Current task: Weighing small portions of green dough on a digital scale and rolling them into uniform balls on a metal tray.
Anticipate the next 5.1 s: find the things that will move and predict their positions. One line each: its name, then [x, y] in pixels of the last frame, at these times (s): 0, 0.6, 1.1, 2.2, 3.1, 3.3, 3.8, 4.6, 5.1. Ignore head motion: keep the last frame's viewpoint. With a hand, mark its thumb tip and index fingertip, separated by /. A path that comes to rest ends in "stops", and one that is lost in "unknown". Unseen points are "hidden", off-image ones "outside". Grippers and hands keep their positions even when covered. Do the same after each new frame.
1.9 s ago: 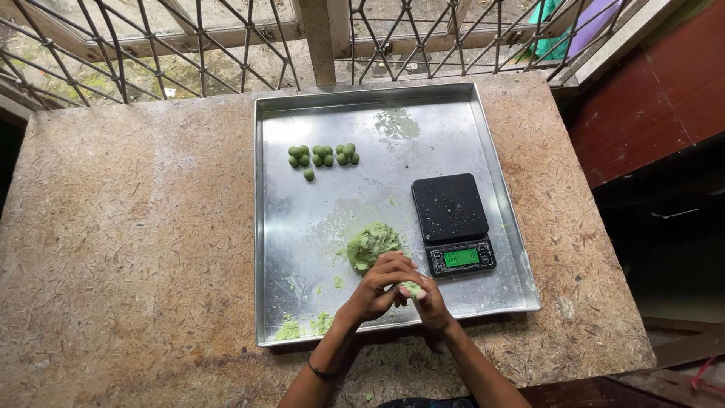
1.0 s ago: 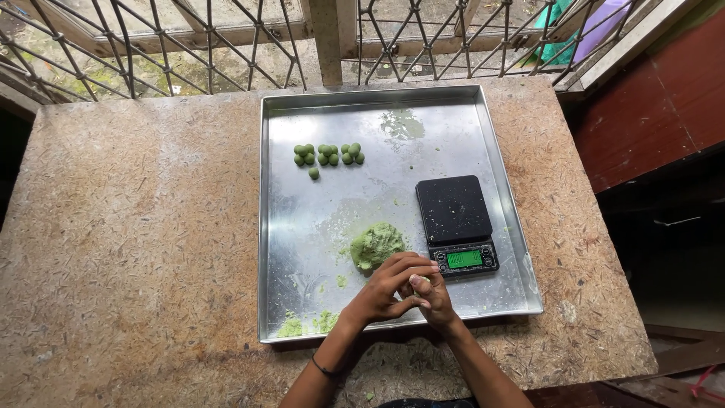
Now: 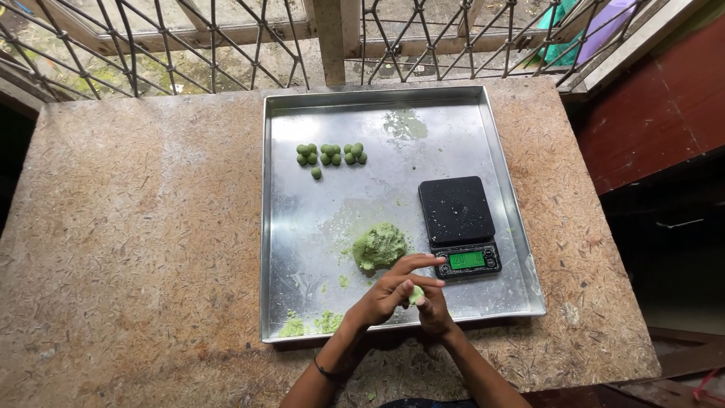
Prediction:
small green dough portion: [416, 295] [427, 283] [423, 282] [434, 288] hidden hidden [413, 275] [424, 288] [423, 287]
left hand: [414, 284]/[441, 285] [427, 298]/[443, 277] [419, 270]/[436, 280] [435, 298]/[450, 281] [419, 286]/[443, 268] [425, 297]/[444, 268] [421, 273]/[436, 270] [422, 299]/[443, 284] [430, 295]/[446, 279]
right hand: [416, 296]/[400, 294] [417, 275]/[406, 291] [431, 281]/[409, 294] [424, 279]/[414, 312] [420, 281]/[418, 302] [416, 279]/[417, 300] [425, 275]/[405, 294] [413, 284]/[404, 295] [425, 284]/[409, 292]

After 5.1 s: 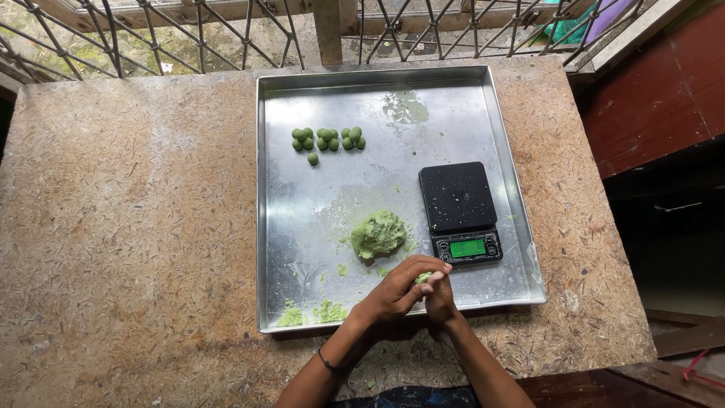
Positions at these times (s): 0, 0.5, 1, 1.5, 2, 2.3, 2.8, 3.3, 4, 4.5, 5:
left hand: [432, 287]/[448, 271] [427, 283]/[446, 254] [424, 283]/[446, 258] [413, 278]/[442, 274] [417, 276]/[438, 267] [428, 280]/[440, 266] [432, 275]/[430, 267] [433, 278]/[440, 262] [432, 279]/[440, 259] [436, 281]/[439, 262] [421, 268]/[434, 262]
right hand: [426, 274]/[409, 281] [432, 266]/[408, 280] [421, 263]/[410, 276] [417, 284]/[405, 290] [412, 278]/[408, 288] [425, 269]/[417, 288] [427, 266]/[421, 282] [432, 271]/[426, 286] [433, 264]/[415, 281] stops

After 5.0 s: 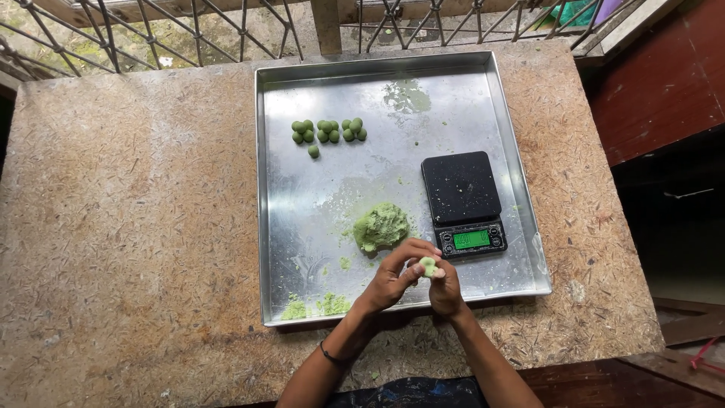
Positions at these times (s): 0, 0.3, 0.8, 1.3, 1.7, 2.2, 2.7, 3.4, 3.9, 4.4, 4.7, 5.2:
small green dough portion: [428, 266] [431, 267] [430, 265] [415, 258] [416, 266] [421, 276] [420, 274] [419, 280] [414, 262] hidden hidden hidden
left hand: [424, 262]/[437, 255] [428, 267]/[440, 259] [436, 273]/[445, 251] [424, 259]/[431, 255] [413, 246]/[429, 263] [430, 294]/[447, 270] [438, 288]/[444, 264] [414, 273]/[449, 261] [403, 269]/[418, 227] [383, 263]/[405, 228] [387, 264]/[409, 231] [389, 266]/[410, 231]
right hand: [437, 266]/[413, 276] [431, 261]/[416, 279] [433, 252]/[422, 276] [430, 250]/[407, 271] [419, 263]/[403, 280] [415, 270]/[410, 274] [425, 260]/[416, 276] [408, 278]/[403, 287] [407, 263]/[404, 277] [445, 243]/[439, 273] [447, 241]/[433, 260] [455, 241]/[444, 269]

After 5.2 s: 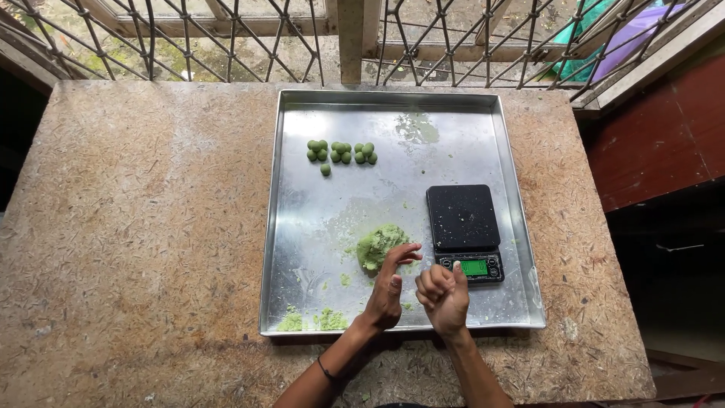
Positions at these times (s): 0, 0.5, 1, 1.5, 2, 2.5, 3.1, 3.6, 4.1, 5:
small green dough portion: hidden hidden hidden hidden [411, 299] [412, 310] [413, 328] [428, 334] hidden hidden
left hand: [395, 278]/[417, 248] [396, 278]/[416, 247] [398, 278]/[418, 247] [365, 251]/[402, 236] [397, 255]/[415, 242] [407, 269]/[430, 246] [387, 277]/[421, 235] [408, 283]/[437, 247] [401, 257]/[420, 230] [425, 277]/[416, 248]
right hand: [457, 263]/[445, 290] [453, 261]/[444, 284] [445, 261]/[435, 278] [411, 275]/[397, 285] [404, 313]/[400, 263] [460, 330]/[416, 280] [431, 345]/[388, 296] [454, 332]/[405, 276] [402, 306]/[394, 265] [430, 329]/[408, 267]

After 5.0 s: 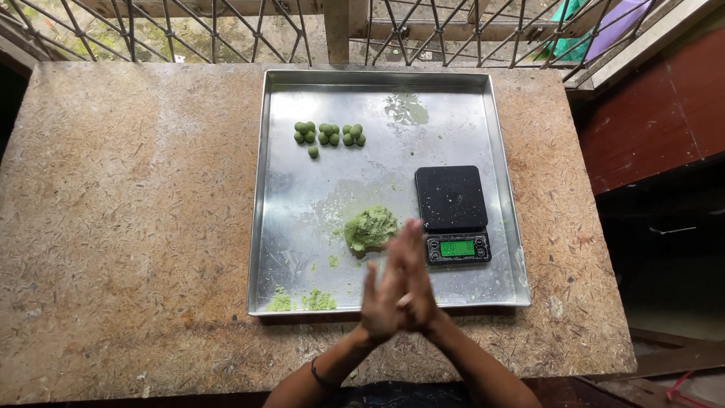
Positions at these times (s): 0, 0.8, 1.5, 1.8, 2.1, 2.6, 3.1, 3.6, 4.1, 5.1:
small green dough portion: hidden [404, 295] [392, 307] [404, 308] [415, 310] hidden hidden hidden hidden [395, 311]
left hand: [409, 257]/[400, 228] [396, 255]/[414, 233] [357, 253]/[386, 216] [375, 264]/[408, 227] [381, 277]/[405, 242] [382, 266]/[404, 225] [369, 258]/[400, 226] [365, 250]/[395, 216] [396, 278]/[407, 225] [372, 260]/[399, 224]
right hand: [408, 305]/[388, 245] [397, 315]/[378, 248] [415, 321]/[371, 273] [409, 357]/[363, 280] [427, 320]/[403, 246] [408, 334]/[379, 254] [409, 331]/[359, 265] [392, 352]/[355, 274] [407, 320]/[365, 245] [414, 317]/[370, 271]

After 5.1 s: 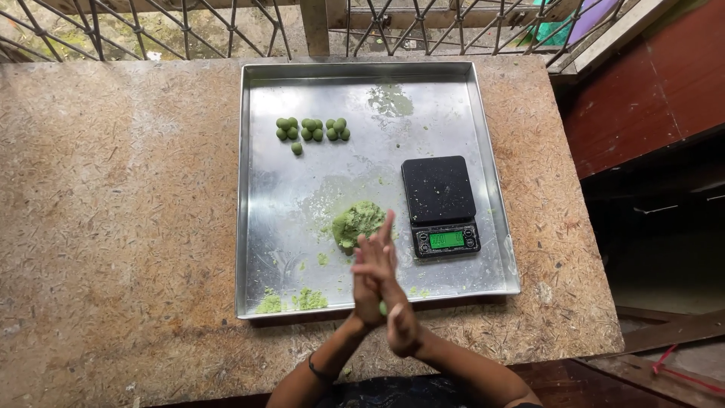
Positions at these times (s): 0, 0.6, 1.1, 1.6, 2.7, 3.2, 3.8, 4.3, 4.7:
left hand: [358, 256]/[384, 218] [327, 259]/[367, 214] [341, 275]/[369, 225] [367, 289]/[391, 234] [366, 274]/[383, 230] [350, 270]/[384, 230] [357, 266]/[389, 230] [363, 260]/[394, 227] [386, 257]/[420, 239]
right hand: [402, 313]/[355, 268] [360, 310]/[380, 232] [365, 356]/[334, 289] [371, 348]/[321, 292] [384, 366]/[332, 285] [394, 362]/[356, 266] [385, 382]/[344, 289] [378, 355]/[352, 273] [407, 313]/[365, 251]

